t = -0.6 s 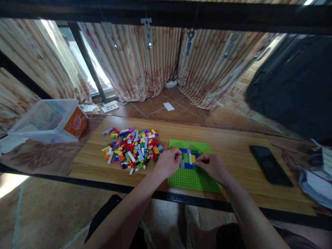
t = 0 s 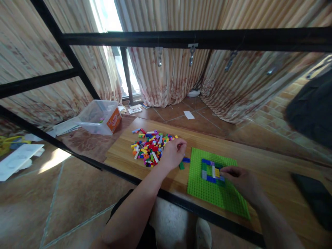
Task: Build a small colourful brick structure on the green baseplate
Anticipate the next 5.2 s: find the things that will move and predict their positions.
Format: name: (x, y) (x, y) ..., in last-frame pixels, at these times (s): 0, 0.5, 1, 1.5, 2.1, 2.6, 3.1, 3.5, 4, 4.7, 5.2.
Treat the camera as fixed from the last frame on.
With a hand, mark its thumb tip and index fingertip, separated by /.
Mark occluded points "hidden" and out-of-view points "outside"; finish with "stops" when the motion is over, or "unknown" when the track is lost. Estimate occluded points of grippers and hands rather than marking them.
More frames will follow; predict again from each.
left hand: (185, 146)/(188, 148) (169, 139)/(172, 140) (167, 140)/(171, 142) (169, 140)/(172, 142) (179, 145)/(181, 147) (189, 152)/(192, 155) (190, 154)/(192, 158) stops
right hand: (220, 172)/(219, 173) (179, 170)/(175, 168) (170, 166)/(166, 166) (170, 165)/(168, 165) (219, 156)/(218, 157) (221, 165)/(215, 162) (220, 167)/(212, 164) (221, 168)/(214, 166) (220, 168)/(213, 166) (219, 168)/(215, 166) (219, 167)/(216, 168)

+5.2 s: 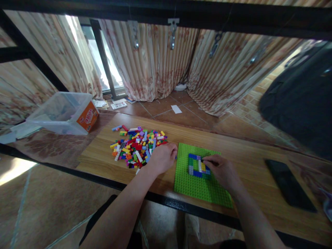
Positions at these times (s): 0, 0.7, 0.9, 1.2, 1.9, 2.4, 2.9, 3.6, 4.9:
dark blue brick: (174, 156) (174, 156) (174, 156) (174, 156) (174, 156) (173, 156) (182, 153) (203, 161) (197, 165)
left hand: (174, 152)/(176, 155) (174, 152)/(176, 156) (175, 152)/(176, 156) (174, 152)/(176, 155) (173, 153)/(174, 154) (171, 159)/(174, 157) (180, 157)/(185, 155) (184, 157)/(187, 156) (181, 157)/(185, 158)
right hand: (205, 161)/(202, 161) (206, 162)/(203, 163) (205, 162)/(204, 162) (207, 161)/(206, 160) (206, 161)/(204, 161) (206, 159)/(204, 160) (206, 155)/(206, 152) (201, 165)/(199, 158) (198, 168)/(196, 161)

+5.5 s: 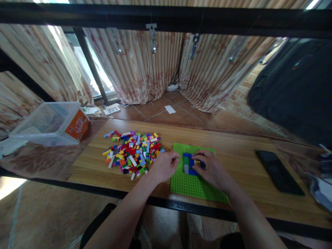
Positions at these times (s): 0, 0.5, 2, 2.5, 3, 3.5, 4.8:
dark blue brick: (191, 163) (192, 163) (171, 163) (170, 164) stops
small red brick: hidden hidden hidden (156, 164) (155, 164) hidden (193, 159)
left hand: (177, 160)/(181, 160) (174, 157)/(178, 158) (151, 143)/(156, 142) (149, 145)/(153, 145) (150, 146)/(154, 146) (172, 153)/(175, 156) (180, 157)/(183, 157)
right hand: (194, 165)/(191, 160) (195, 166)/(191, 160) (172, 167)/(171, 162) (157, 168)/(152, 162) (156, 166)/(153, 164) (173, 157)/(171, 152) (193, 160)/(191, 160)

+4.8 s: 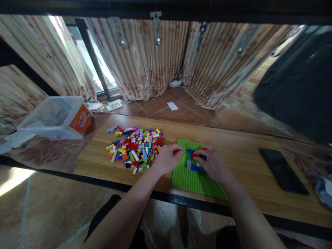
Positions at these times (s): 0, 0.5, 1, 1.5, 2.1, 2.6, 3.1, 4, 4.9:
small light blue brick: (164, 147) (164, 147) (164, 147) (164, 147) (164, 147) (164, 147) (167, 147) (173, 148) (195, 156)
left hand: (182, 153)/(185, 153) (182, 153)/(184, 154) (186, 158)/(189, 155) (193, 165)/(193, 157) (192, 163)/(192, 158) (192, 163)/(191, 160) (175, 151)/(174, 149) (172, 150)/(174, 143) (184, 154)/(190, 147)
right hand: (194, 157)/(192, 156) (197, 153)/(196, 152) (197, 152)/(196, 154) (198, 153)/(197, 154) (198, 153)/(196, 154) (198, 153)/(197, 155) (201, 148)/(200, 149) (196, 149)/(193, 148) (199, 157)/(195, 157)

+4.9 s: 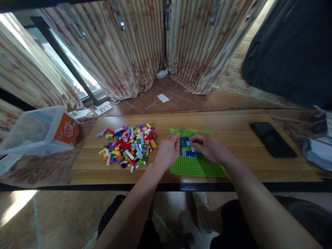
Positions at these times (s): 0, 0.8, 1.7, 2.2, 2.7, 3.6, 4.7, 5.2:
left hand: (177, 144)/(182, 136) (179, 146)/(184, 139) (187, 155)/(188, 146) (188, 155)/(188, 147) (189, 156)/(187, 148) (190, 157)/(186, 148) (128, 127)/(134, 131) (96, 127)/(102, 128)
right hand: (192, 144)/(189, 144) (191, 147)/(188, 147) (192, 143)/(192, 144) (192, 143)/(192, 144) (192, 143)/(192, 144) (192, 144)/(192, 145) (159, 154)/(159, 156) (120, 167)/(112, 162)

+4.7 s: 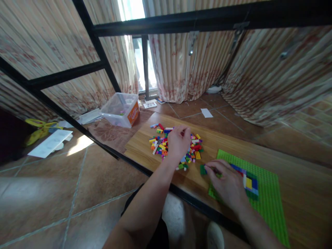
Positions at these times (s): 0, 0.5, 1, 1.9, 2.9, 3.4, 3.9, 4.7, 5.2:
small orange brick: hidden hidden hidden (201, 146) (200, 145) (203, 146) (188, 136) (197, 145) (198, 146)
left hand: (189, 130)/(192, 135) (165, 120)/(168, 122) (175, 127)/(177, 126) (207, 151)/(203, 147) (203, 148)/(204, 145) (211, 153)/(205, 148) (192, 140)/(189, 137) (197, 148)/(200, 145) (197, 149)/(201, 146)
right hand: (208, 168)/(205, 169) (166, 159)/(162, 152) (183, 144)/(181, 140) (202, 147)/(200, 146) (203, 145)/(201, 143) (208, 145)/(205, 145) (198, 149)/(194, 150) (204, 153)/(200, 150) (203, 152)/(199, 147)

